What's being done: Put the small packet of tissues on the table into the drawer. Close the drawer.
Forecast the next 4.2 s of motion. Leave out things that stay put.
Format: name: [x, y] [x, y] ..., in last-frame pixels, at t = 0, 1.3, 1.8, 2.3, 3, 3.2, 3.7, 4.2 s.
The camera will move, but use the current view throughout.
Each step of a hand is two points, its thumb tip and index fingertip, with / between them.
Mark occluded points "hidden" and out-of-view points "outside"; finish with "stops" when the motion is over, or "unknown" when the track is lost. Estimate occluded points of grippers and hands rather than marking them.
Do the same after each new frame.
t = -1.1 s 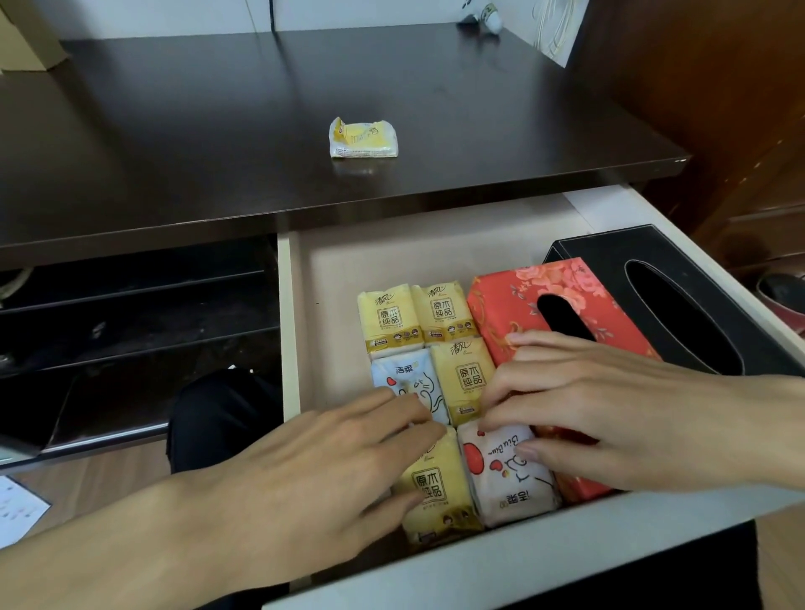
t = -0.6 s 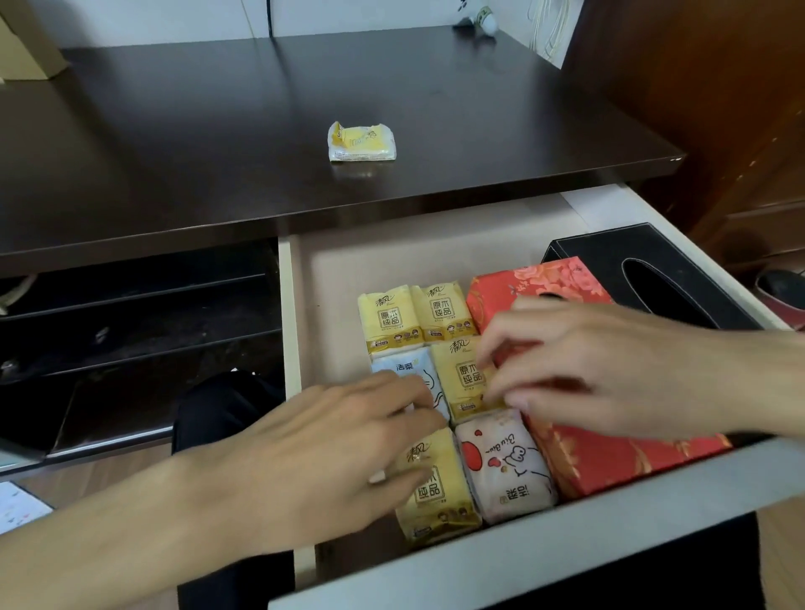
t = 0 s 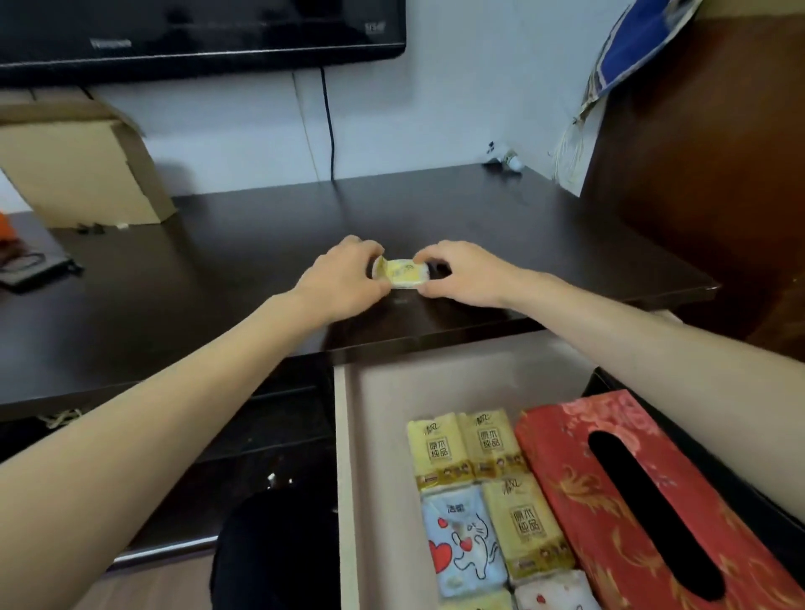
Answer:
small yellow tissue packet: [401, 272] [513, 466] [520, 524] [482, 378] [482, 378] [482, 378] [482, 378] hidden
drawer with silver handle: [553, 503] [553, 503] [553, 503] [625, 540] [556, 423] [536, 400] [502, 395] [492, 372]
left hand: [389, 281]/[384, 255] [399, 506]/[414, 505] outside outside [476, 544]/[446, 483] [441, 478]/[424, 432] [402, 478]/[356, 419] [391, 415]/[330, 377]
right hand: [422, 290]/[417, 264] [519, 515]/[494, 448] [544, 577]/[531, 540] outside [624, 480]/[605, 411] [615, 429]/[628, 358] [630, 379]/[743, 352] [587, 351]/[662, 330]

